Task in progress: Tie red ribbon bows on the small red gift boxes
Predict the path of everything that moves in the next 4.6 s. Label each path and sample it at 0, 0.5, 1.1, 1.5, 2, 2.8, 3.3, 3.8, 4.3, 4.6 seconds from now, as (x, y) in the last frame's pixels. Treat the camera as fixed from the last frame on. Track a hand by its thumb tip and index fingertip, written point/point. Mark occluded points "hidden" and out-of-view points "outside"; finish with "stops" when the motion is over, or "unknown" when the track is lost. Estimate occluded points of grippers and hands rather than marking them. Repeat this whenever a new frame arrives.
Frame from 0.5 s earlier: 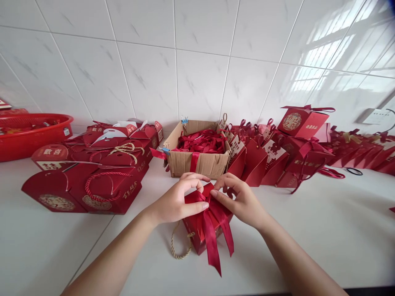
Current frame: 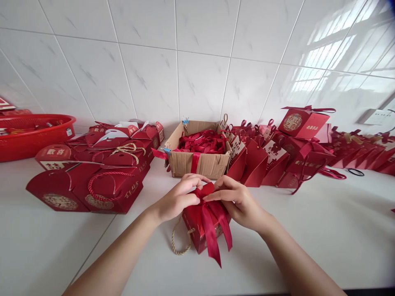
left hand: (198, 202)/(196, 195) (206, 190)/(195, 197) (211, 198)/(194, 199) (210, 192)/(199, 203) (210, 194)/(190, 196) (213, 203)/(187, 196) (211, 193)/(191, 195) (210, 189)/(199, 202) (211, 192)/(201, 200) (213, 195)/(210, 197)
right hand: (220, 195)/(204, 204) (219, 201)/(200, 213) (220, 200)/(202, 215) (219, 197)/(209, 199) (216, 196)/(215, 196) (222, 189)/(228, 195) (218, 192)/(217, 194) (207, 201)/(205, 200) (208, 207)/(207, 208) (213, 201)/(212, 196)

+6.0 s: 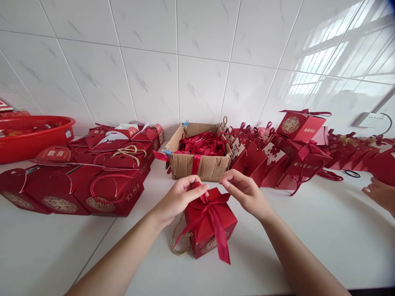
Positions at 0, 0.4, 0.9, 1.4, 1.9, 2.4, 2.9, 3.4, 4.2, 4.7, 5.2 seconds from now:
red gift box with gold rope handle: (210, 224) (209, 224) (207, 226) (209, 224) (209, 225) (210, 224) (211, 225) (208, 230) (257, 214) (361, 227) (351, 195)
red satin ribbon bow: (208, 206) (207, 205) (203, 206) (207, 204) (209, 206) (210, 207) (208, 208) (210, 213) (279, 214) (393, 231) (362, 185)
left hand: (210, 186)/(201, 195) (209, 187)/(200, 199) (205, 185)/(198, 195) (216, 196)/(206, 198) (217, 204)/(201, 206) (216, 207)/(200, 207) (200, 175)/(200, 191) (202, 198)/(199, 201) (199, 197)/(200, 193) (200, 196)/(200, 193) (201, 194)/(201, 192)
right hand: (223, 184)/(222, 187) (205, 204)/(208, 206) (206, 207)/(209, 209) (223, 197)/(222, 191) (224, 194)/(227, 198) (224, 190)/(228, 196) (228, 174)/(223, 188) (216, 214)/(212, 212) (288, 222)/(284, 212) (353, 266)/(354, 268) (328, 216)/(324, 209)

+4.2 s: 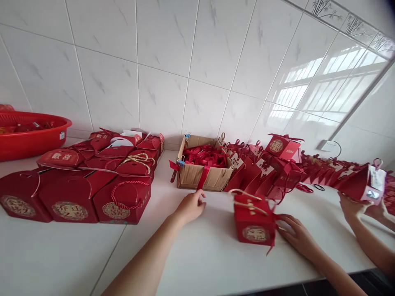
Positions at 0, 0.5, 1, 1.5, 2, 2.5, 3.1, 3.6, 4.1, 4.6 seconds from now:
red gift box with gold rope handle: (254, 220) (331, 226) (322, 203) (322, 203) (322, 203) (317, 211) (311, 221) (315, 216) (297, 153) (303, 156)
red satin ribbon bow: (272, 220) (349, 226) (328, 195) (328, 195) (328, 195) (326, 202) (323, 211) (331, 208) (306, 141) (307, 141)
right hand: (279, 227)/(275, 219) (328, 259)/(329, 262) (307, 222)/(303, 216) (273, 237)/(273, 218) (309, 219)/(306, 216) unknown

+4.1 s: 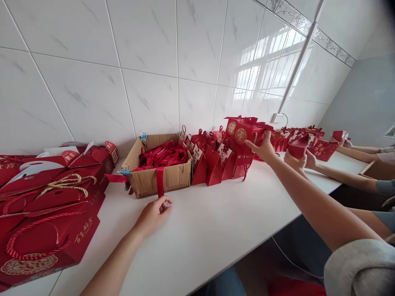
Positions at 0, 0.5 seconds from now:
right hand: (245, 140)/(262, 127) (243, 154)/(269, 135)

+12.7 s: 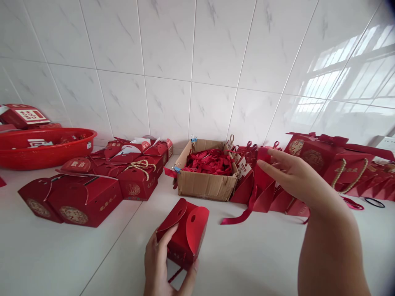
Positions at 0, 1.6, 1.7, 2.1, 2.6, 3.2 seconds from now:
loose red satin ribbon: (258, 181) (255, 200) (255, 200) (258, 190) (264, 172) (271, 155)

